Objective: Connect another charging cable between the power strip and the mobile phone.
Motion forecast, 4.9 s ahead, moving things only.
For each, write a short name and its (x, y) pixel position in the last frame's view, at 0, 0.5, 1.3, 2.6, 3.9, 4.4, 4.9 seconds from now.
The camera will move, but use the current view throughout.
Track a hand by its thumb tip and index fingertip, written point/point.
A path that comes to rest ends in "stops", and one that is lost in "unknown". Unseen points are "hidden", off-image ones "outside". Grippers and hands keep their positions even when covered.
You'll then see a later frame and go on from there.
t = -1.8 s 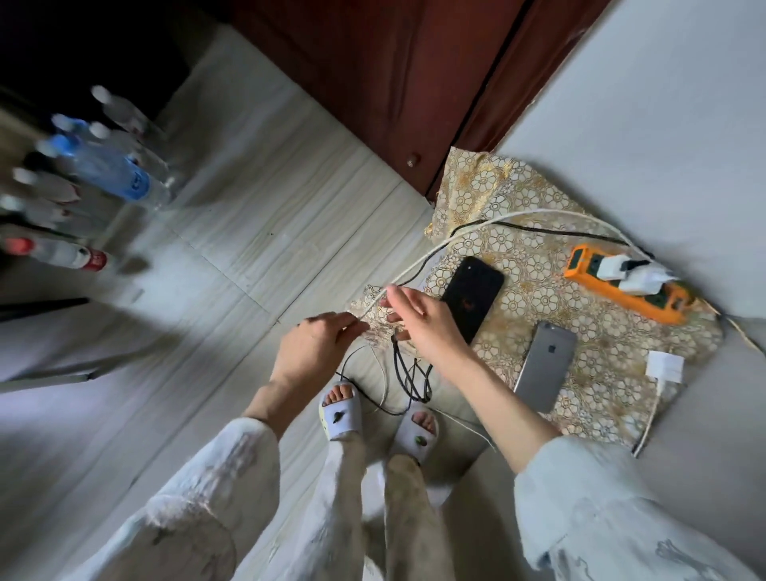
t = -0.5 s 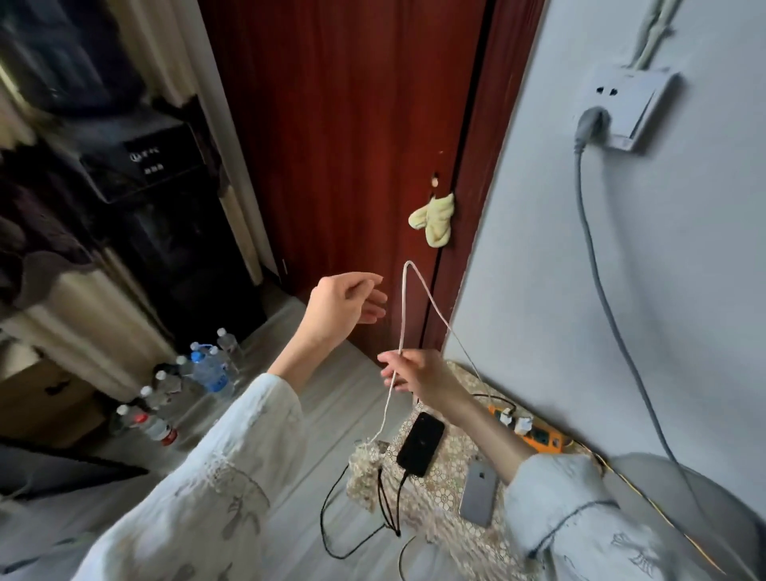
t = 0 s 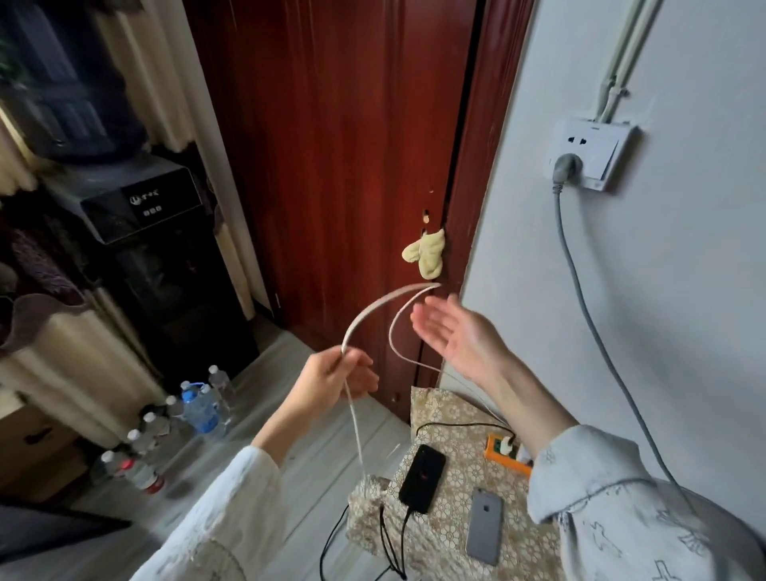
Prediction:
white charging cable: (377, 304) (297, 274) (397, 302) (404, 357) (382, 469) (385, 468) (388, 466)
silver iPhone: (485, 526) (485, 526) (485, 526) (485, 526) (483, 519) (477, 515) (447, 501)
left hand: (356, 353)/(370, 368) (296, 243)/(322, 253) (325, 302)/(339, 308) (365, 354)/(371, 368) (403, 504)/(412, 498) (414, 509)/(416, 510) (424, 507)/(425, 518)
right hand: (441, 296)/(418, 302) (393, 387)/(388, 396) (435, 365)/(434, 372) (436, 376)/(429, 373) (465, 511)/(494, 527) (457, 505)/(478, 517) (441, 484)/(444, 500)

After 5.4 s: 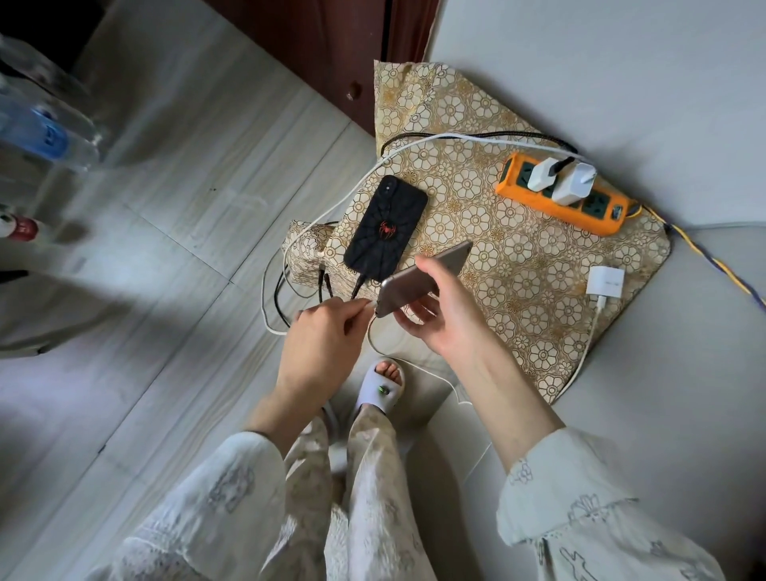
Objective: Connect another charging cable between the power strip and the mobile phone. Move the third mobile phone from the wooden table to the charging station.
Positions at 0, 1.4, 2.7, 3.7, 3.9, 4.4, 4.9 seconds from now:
silver iPhone: (423, 278) (427, 248) hidden hidden hidden hidden hidden
left hand: (371, 303)/(368, 319) (351, 285)/(351, 275) unknown
right hand: (407, 261)/(415, 272) (406, 254)/(464, 246) unknown

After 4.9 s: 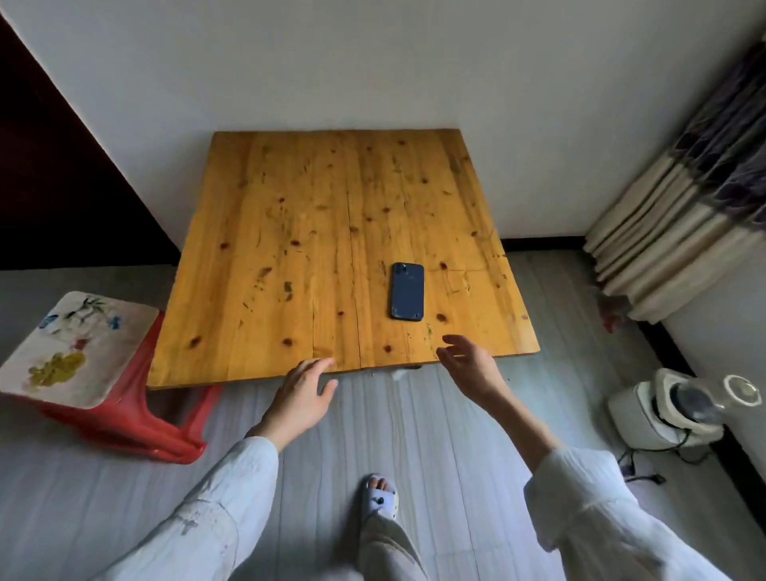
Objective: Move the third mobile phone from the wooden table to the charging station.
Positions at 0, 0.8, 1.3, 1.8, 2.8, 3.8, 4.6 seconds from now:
dark blue iPhone: (407, 291) (404, 296) (403, 307) (401, 316) hidden hidden hidden
left hand: (333, 378)/(331, 356) (341, 346)/(327, 302) (341, 346)/(326, 303) (341, 342)/(326, 300) outside unknown
right hand: (437, 348)/(441, 337) (394, 321)/(402, 300) (388, 313)/(419, 308) (407, 315)/(411, 317) unknown

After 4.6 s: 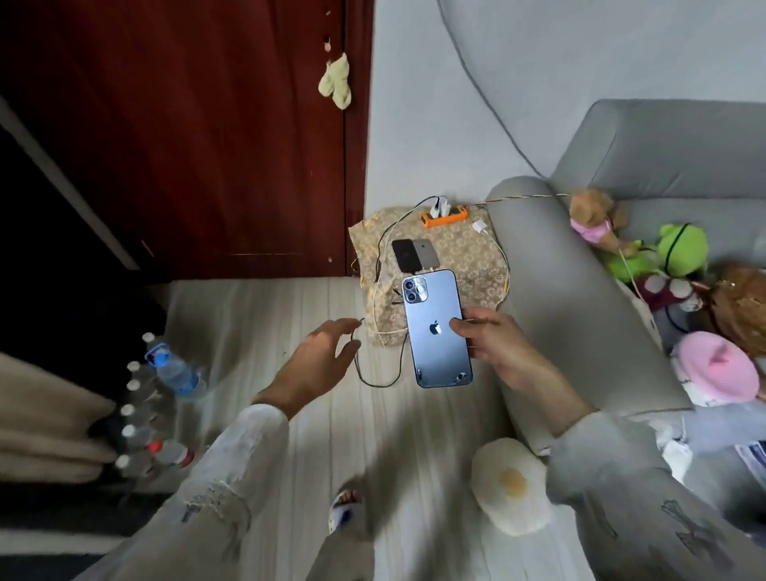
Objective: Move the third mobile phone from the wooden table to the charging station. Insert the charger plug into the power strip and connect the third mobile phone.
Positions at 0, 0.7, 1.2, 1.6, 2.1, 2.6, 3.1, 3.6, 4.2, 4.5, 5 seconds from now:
dark blue iPhone: (437, 328) (479, 219) (465, 245) (455, 251) stops
white charger plug: (479, 225) (479, 225) (479, 225) (479, 225) (480, 226) (469, 213) (483, 224) (502, 216) (466, 206) (459, 201) (454, 206)
white charging cable: (507, 273) (507, 273) (507, 273) (507, 273) (505, 279) (499, 244) (491, 267) (523, 263) (496, 248) stops
left hand: (357, 337)/(358, 316) (432, 232)/(427, 227) (435, 258)/(426, 248) (436, 265)/(422, 244) (435, 267)/(421, 243) (435, 267)/(422, 242) (435, 265)/(422, 243) stops
right hand: (449, 324)/(444, 316) (485, 217)/(481, 215) (469, 243)/(465, 244) (460, 247)/(458, 250) (478, 228)/(491, 222) (472, 216)/(470, 206) (483, 225)/(486, 220) (504, 214)/(505, 222) (469, 207)/(466, 199) (465, 200)/(459, 194) (459, 207)/(453, 200)

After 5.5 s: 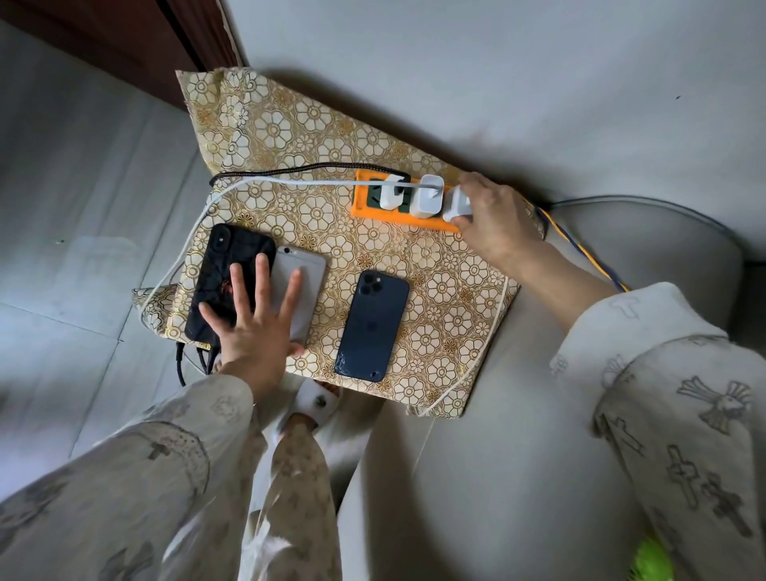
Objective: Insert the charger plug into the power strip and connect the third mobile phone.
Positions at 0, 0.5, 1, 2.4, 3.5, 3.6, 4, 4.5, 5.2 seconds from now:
dark blue iPhone: (371, 326) (371, 326) (371, 326) (371, 326) (371, 326) (371, 326) (372, 327) (330, 303) (324, 312)
white charging cable: (467, 373) (473, 373) (450, 381) (387, 488) (393, 479) (385, 466) (390, 451) (374, 440) (369, 452)
left hand: (312, 346)/(294, 264) (310, 344)/(294, 263) (301, 358)/(304, 304) (320, 447)/(327, 434) (336, 411)/(370, 382) (329, 375)/(347, 333) (367, 329)/(354, 316) (315, 316)/(323, 307) (315, 322)/(319, 324)
right hand: (457, 215)/(460, 176) (449, 224)/(482, 156) (435, 386)/(426, 388) (424, 475)/(426, 530) (423, 356)/(406, 358) (415, 358)/(404, 347) (405, 359)/(387, 356) (412, 362)/(403, 365) (361, 389)/(356, 400)

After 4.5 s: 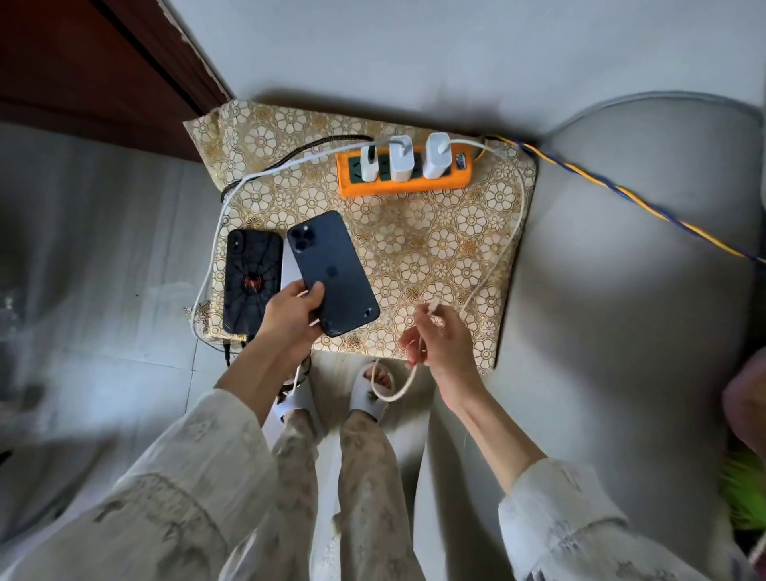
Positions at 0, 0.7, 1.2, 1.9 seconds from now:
dark blue iPhone: (333, 273) (323, 276) (349, 287) (359, 290)
white charging cable: (401, 393) (393, 398) (407, 419) (461, 318)
left hand: (323, 287)/(329, 279) (320, 289)/(321, 287) (336, 303)/(337, 292) (270, 335)/(281, 284)
right hand: (417, 309)/(410, 314) (370, 339)/(364, 346) (369, 359)/(368, 376) (381, 294)/(376, 287)

